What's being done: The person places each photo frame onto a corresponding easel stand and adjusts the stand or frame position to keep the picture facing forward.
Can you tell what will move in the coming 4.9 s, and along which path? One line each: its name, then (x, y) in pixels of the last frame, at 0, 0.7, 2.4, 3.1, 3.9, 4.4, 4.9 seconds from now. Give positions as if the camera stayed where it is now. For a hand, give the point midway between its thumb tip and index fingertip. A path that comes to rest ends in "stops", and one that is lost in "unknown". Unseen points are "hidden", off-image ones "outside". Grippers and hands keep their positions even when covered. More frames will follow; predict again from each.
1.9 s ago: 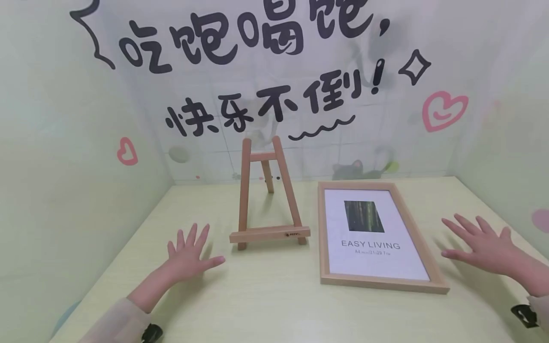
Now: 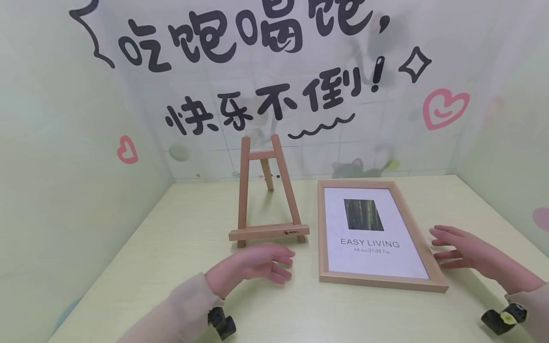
left hand: (284, 254) (304, 252) (319, 256) (313, 253) (314, 257) (317, 258) (318, 259)
right hand: (426, 231) (418, 232) (420, 247) (424, 250) (429, 252) stops

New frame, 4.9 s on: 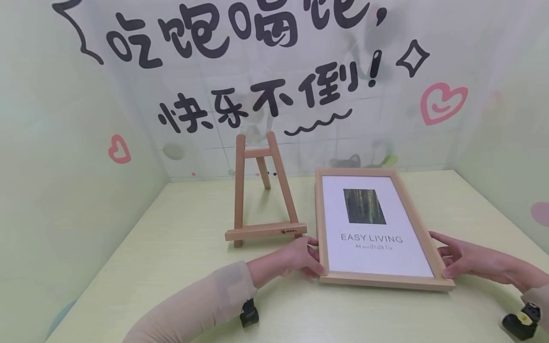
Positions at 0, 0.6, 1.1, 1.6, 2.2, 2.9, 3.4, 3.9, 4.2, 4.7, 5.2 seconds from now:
wooden photo frame with bamboo print: (374, 224) (374, 209) (376, 197) (374, 182) (371, 165) (363, 150) (350, 144) (337, 141) (329, 139) (316, 138) (305, 140)
left hand: (316, 259) (314, 251) (316, 245) (313, 233) (307, 221) (299, 208) (290, 202) (278, 201) (271, 200) (261, 200) (252, 201)
right hand: (429, 251) (430, 241) (432, 233) (425, 225) (420, 211) (409, 196) (396, 189) (383, 185) (377, 183) (364, 181) (352, 182)

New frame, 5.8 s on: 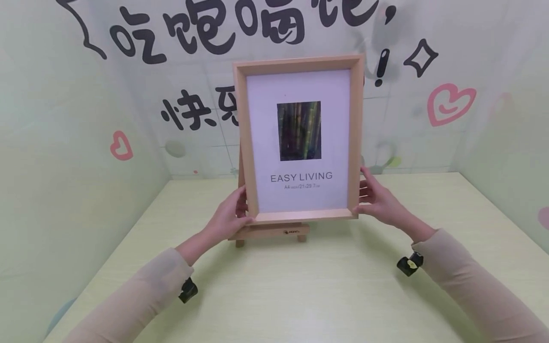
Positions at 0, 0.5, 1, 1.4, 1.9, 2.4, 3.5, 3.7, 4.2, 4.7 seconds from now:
wooden photo frame with bamboo print: (300, 142) (293, 145) (286, 147) (283, 149) (277, 152) (273, 152) (268, 154) stops
left hand: (245, 202) (238, 203) (234, 205) (231, 206) (227, 209) (224, 209) (220, 211) stops
right hand: (347, 187) (340, 188) (332, 189) (330, 191) (324, 193) (321, 193) (316, 192) stops

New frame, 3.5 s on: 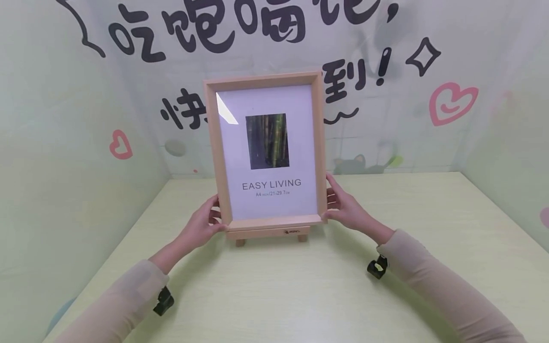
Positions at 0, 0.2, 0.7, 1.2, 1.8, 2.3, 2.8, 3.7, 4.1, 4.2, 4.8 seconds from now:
right hand: (316, 193) (315, 193) (316, 193) (316, 194) (311, 194) (309, 194) (309, 195) (309, 210) (304, 211) stops

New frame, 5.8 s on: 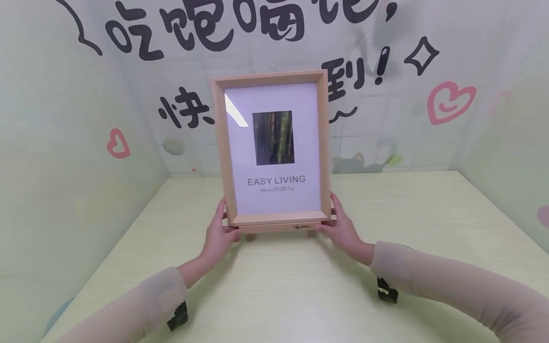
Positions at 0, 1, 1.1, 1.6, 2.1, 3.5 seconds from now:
wooden photo frame with bamboo print: (274, 150) (293, 149) (295, 149) (301, 148) (306, 148) (315, 149)
small wooden easel stand: (280, 228) (297, 227) (298, 227) (303, 227) (308, 226) (317, 226)
left hand: (227, 213) (244, 211) (245, 211) (250, 211) (255, 210) (264, 210)
right hand: (315, 208) (334, 208) (335, 208) (340, 208) (346, 208) (355, 207)

